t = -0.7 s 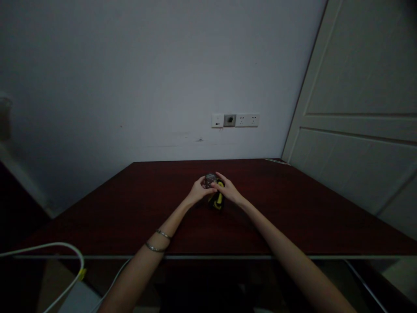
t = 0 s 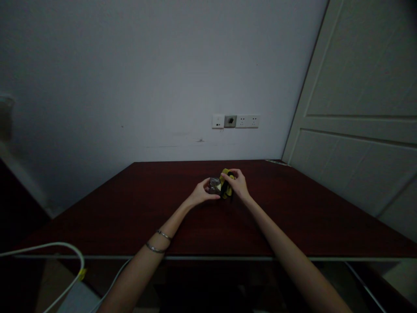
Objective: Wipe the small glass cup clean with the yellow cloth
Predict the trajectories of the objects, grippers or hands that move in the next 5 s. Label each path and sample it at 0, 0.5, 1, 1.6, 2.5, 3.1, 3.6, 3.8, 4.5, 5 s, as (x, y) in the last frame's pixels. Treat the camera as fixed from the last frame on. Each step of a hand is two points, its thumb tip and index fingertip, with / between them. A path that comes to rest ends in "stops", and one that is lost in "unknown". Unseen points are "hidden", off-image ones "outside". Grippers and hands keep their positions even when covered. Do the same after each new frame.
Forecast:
yellow and dark cloth: (226, 183) (221, 182) (219, 180) (218, 178) (217, 179) (215, 179) (213, 181) (216, 179) (224, 189) (221, 184)
left hand: (220, 198)/(217, 181) (220, 195)/(215, 178) (218, 193)/(213, 177) (219, 192)/(215, 176) (220, 195)/(215, 175) (219, 194)/(216, 179) (216, 192)/(215, 184) (219, 194)/(216, 182) (220, 191)/(217, 182) (215, 184)/(216, 186)
right hand: (223, 174)/(227, 170) (222, 176)/(215, 171) (218, 179)/(213, 171) (217, 185)/(212, 175) (218, 178)/(212, 172) (214, 184)/(208, 178) (212, 189)/(205, 183) (215, 180)/(210, 175) (222, 175)/(216, 171) (214, 192)/(215, 171)

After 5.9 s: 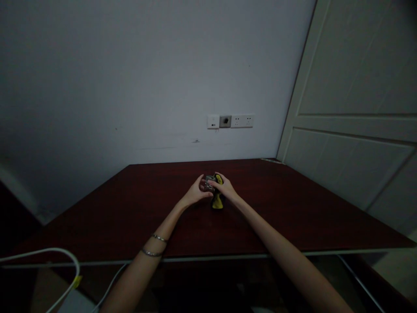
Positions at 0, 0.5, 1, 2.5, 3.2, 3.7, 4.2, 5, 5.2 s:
yellow and dark cloth: (218, 193) (218, 194) (214, 180) (214, 181) (219, 189) (217, 185) (211, 181) (211, 180) (216, 183)
left hand: (212, 194)/(205, 175) (216, 197)/(209, 177) (214, 196)/(207, 174) (213, 197)/(208, 175) (217, 197)/(209, 177) (214, 190)/(211, 180) (213, 191)/(209, 179) (214, 195)/(209, 177) (218, 202)/(212, 179)
right hand: (209, 181)/(214, 172) (215, 176)/(213, 171) (212, 182)/(210, 170) (211, 181)/(209, 172) (215, 176)/(212, 171) (216, 177)/(212, 170) (209, 188)/(204, 178) (210, 185)/(205, 176) (215, 178)/(210, 174)

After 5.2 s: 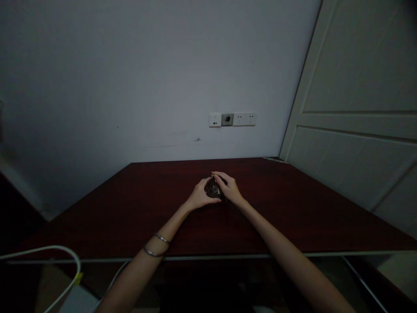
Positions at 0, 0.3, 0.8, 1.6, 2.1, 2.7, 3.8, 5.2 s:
small glass cup: (212, 188) (211, 183) (208, 181) (211, 179) (210, 181) (213, 187) (211, 185) (205, 184)
yellow and dark cloth: (218, 182) (223, 187) (218, 184) (228, 194) (230, 196) (223, 186) (221, 187) (212, 179)
left hand: (219, 200)/(214, 177) (218, 192)/(213, 178) (213, 183)/(212, 182) (215, 190)/(212, 176) (215, 192)/(213, 177) (218, 199)/(213, 176) (216, 199)/(210, 176) (217, 193)/(211, 177)
right hand: (216, 177)/(212, 172) (223, 170)/(218, 167) (212, 197)/(211, 171) (212, 185)/(213, 174) (216, 179)/(215, 172) (219, 176)/(217, 174) (217, 176)/(214, 171) (212, 186)/(208, 178)

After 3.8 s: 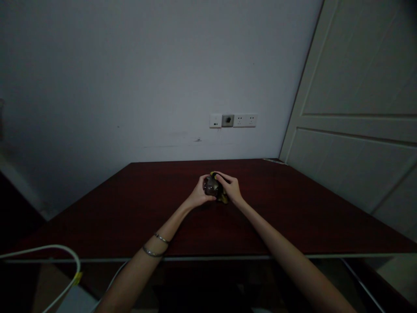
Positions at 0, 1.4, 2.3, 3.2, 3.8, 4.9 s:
yellow and dark cloth: (221, 188) (213, 180) (214, 178) (218, 180) (218, 181) (219, 185)
left hand: (216, 200)/(210, 176) (216, 193)/(211, 177) (217, 195)/(213, 177) (216, 191)/(213, 178) (217, 192)/(213, 179) (213, 185)/(212, 182)
right hand: (217, 177)/(214, 172) (212, 186)/(208, 179) (214, 182)/(210, 175) (218, 179)/(215, 172) stops

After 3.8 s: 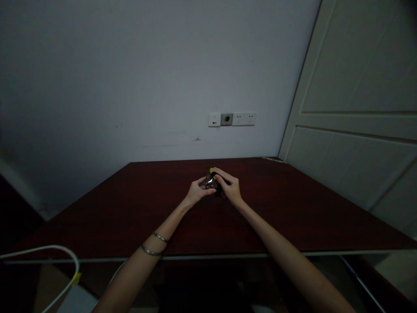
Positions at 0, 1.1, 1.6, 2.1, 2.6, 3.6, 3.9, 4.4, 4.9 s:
left hand: (215, 191)/(212, 178) (212, 184)/(211, 181) (206, 178)/(211, 186) (213, 192)/(210, 176) (213, 193)/(207, 174) (215, 196)/(208, 178) (216, 198)/(209, 179) (216, 194)/(207, 179) (215, 191)/(206, 179)
right hand: (217, 178)/(214, 171) (216, 176)/(212, 169) (207, 192)/(210, 170) (208, 183)/(213, 169) (212, 181)/(208, 174) (210, 183)/(206, 177) (213, 177)/(209, 174) (215, 176)/(210, 171) (212, 181)/(209, 175)

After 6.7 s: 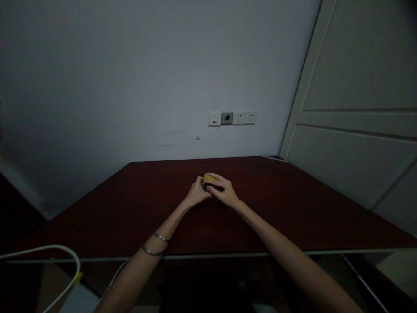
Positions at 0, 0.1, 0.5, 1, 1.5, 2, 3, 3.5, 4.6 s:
yellow and dark cloth: (211, 180) (210, 181) (222, 188) (218, 184) (216, 179) (223, 185) (216, 187) (233, 198) (226, 185)
left hand: (214, 194)/(207, 182) (214, 193)/(207, 181) (220, 201)/(212, 182) (217, 194)/(208, 179) (216, 190)/(206, 177) (215, 189)/(208, 178) (213, 185)/(208, 181) (211, 196)/(207, 173) (217, 196)/(213, 176)
right hand: (210, 187)/(205, 181) (209, 188)/(204, 183) (216, 176)/(211, 175) (216, 175)/(211, 172) (216, 177)/(212, 172) (222, 171)/(217, 167) (210, 197)/(209, 173) (213, 187)/(211, 178) (227, 164)/(224, 168)

